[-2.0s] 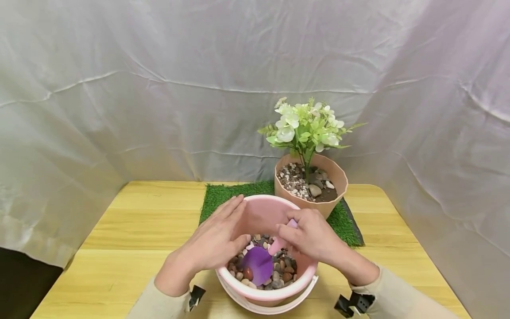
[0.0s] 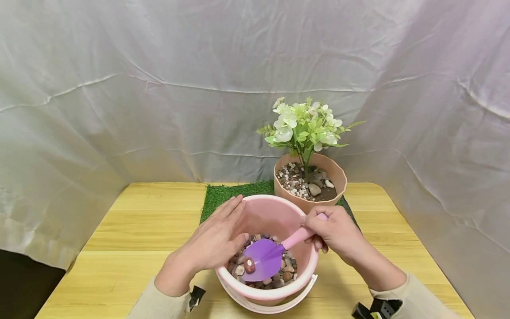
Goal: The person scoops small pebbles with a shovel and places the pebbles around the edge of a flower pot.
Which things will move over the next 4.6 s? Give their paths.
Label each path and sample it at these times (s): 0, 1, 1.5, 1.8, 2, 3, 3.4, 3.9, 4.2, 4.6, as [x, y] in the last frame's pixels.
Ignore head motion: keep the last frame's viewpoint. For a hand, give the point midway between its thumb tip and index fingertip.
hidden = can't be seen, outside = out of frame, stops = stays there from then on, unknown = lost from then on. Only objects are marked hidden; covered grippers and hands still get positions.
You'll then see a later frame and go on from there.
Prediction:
purple shovel with pink handle: [276, 253] [291, 234] [310, 208] [322, 195] [330, 190] [367, 176] [368, 175] [344, 183] [317, 193] [287, 230]
small bunch of red and gray pebbles: [247, 266] [258, 242] [275, 211] [289, 193] [297, 187] [332, 174] [325, 188] stops
right hand: [306, 227] [322, 212] [344, 191] [357, 181] [363, 177] [401, 169] [401, 168] [375, 174] [350, 184] [314, 212]

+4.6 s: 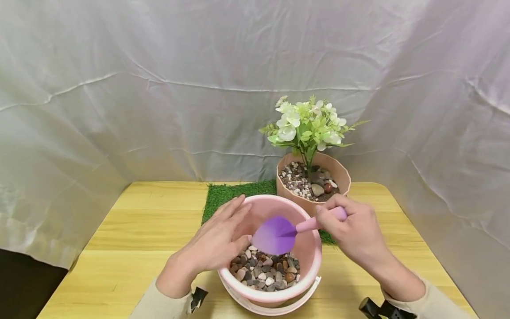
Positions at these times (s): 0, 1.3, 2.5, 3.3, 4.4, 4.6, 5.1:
purple shovel with pink handle: [290, 231] [285, 253] [277, 252] [272, 253] [270, 254] [271, 253] [268, 257]
right hand: [318, 213] [293, 238] [293, 237] [285, 240] [283, 238] [283, 236] [282, 234]

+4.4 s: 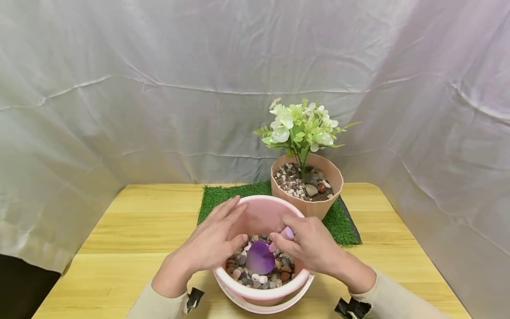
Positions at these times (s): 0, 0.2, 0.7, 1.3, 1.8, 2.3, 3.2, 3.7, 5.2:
right hand: [277, 237] [278, 234] [276, 233] [274, 234] [283, 223] [275, 225] [275, 231] [273, 236] [300, 227]

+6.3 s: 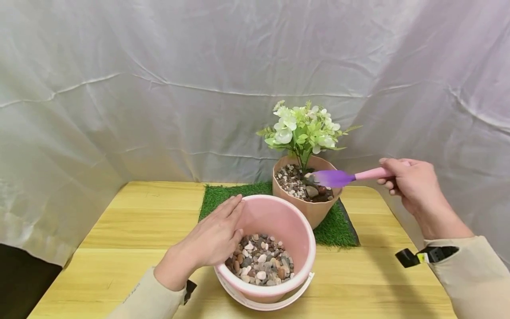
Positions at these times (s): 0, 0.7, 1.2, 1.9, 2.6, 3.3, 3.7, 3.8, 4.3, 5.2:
purple shovel with pink handle: [351, 177] [359, 168] [337, 171] [272, 227] [257, 243] [257, 251] [258, 249] [258, 249] [263, 246] [277, 238]
small bunch of white and tan pebbles: hidden hidden hidden hidden hidden [238, 267] [238, 266] [238, 266] [240, 264] [247, 252]
right hand: [378, 165] [384, 155] [364, 162] [280, 219] [270, 224] [272, 228] [272, 226] [273, 225] [283, 221] [303, 213]

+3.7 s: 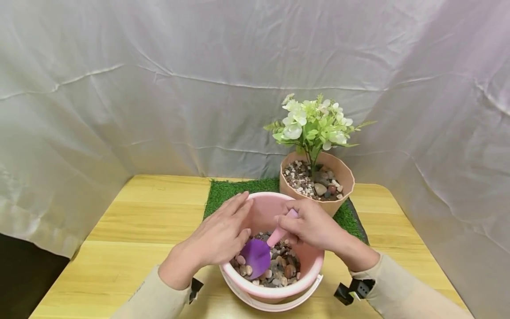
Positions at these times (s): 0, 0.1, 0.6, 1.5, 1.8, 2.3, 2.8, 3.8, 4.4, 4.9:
purple shovel with pink handle: [265, 249] [265, 249] [270, 246] [284, 238] [297, 227] [339, 187] [371, 173] [355, 170] [282, 225] [278, 231]
small bunch of white and tan pebbles: [244, 266] [244, 266] [246, 264] [252, 252] [262, 238] [302, 186] [341, 171] hidden hidden hidden
right hand: [280, 226] [280, 225] [290, 221] [312, 213] [325, 203] [369, 171] [401, 162] [384, 158] [302, 211] [285, 221]

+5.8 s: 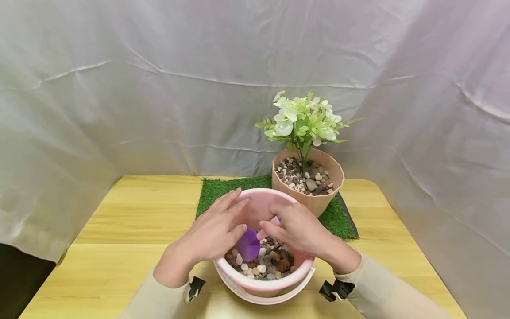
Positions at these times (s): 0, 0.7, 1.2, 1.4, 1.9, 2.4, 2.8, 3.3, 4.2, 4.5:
right hand: [267, 224] [268, 224] [269, 225] [269, 225] [269, 223] [268, 222] [268, 223] [267, 223] [270, 222] [276, 218]

